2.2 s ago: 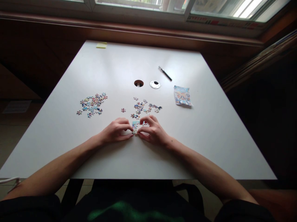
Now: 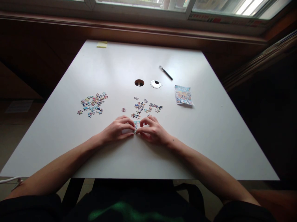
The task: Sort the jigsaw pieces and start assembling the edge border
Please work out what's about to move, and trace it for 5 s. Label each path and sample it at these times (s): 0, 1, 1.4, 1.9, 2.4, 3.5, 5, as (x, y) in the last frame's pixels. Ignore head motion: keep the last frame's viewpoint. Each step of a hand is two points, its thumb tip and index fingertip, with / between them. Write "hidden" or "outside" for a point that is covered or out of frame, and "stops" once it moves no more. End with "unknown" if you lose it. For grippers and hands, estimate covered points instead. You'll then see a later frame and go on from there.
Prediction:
left hand: (133, 133)/(135, 132) (133, 133)/(136, 132) (133, 132)/(136, 132) (132, 132)/(135, 132) (132, 134)/(133, 126) (131, 134)/(133, 127) (129, 130)/(118, 132)
right hand: (141, 132)/(137, 133) (143, 130)/(137, 133) (143, 130)/(138, 132) (143, 131)/(137, 132) (155, 123)/(154, 122) (155, 124)/(154, 123) (162, 121)/(168, 120)

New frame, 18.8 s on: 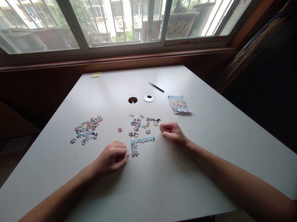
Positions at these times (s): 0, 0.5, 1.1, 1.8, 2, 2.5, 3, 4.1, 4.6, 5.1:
right hand: (164, 135)/(172, 133) (164, 134)/(172, 133) (164, 134)/(172, 133) (164, 134)/(172, 133) (164, 134)/(172, 133) (163, 134)/(172, 133) (164, 134)/(172, 133) (163, 133)/(172, 132) (165, 123)/(164, 117) (163, 125)/(160, 119)

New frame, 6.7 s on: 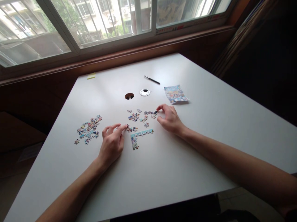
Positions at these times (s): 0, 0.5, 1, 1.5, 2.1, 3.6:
dark jigsaw edge piece: (128, 126) (121, 133) (120, 137) (124, 139) (129, 150) (135, 153)
left hand: (121, 134)/(127, 127) (120, 135)/(121, 135) (118, 139)/(122, 137) (123, 141)/(122, 140) (128, 152)/(125, 153) (132, 153)/(134, 152)

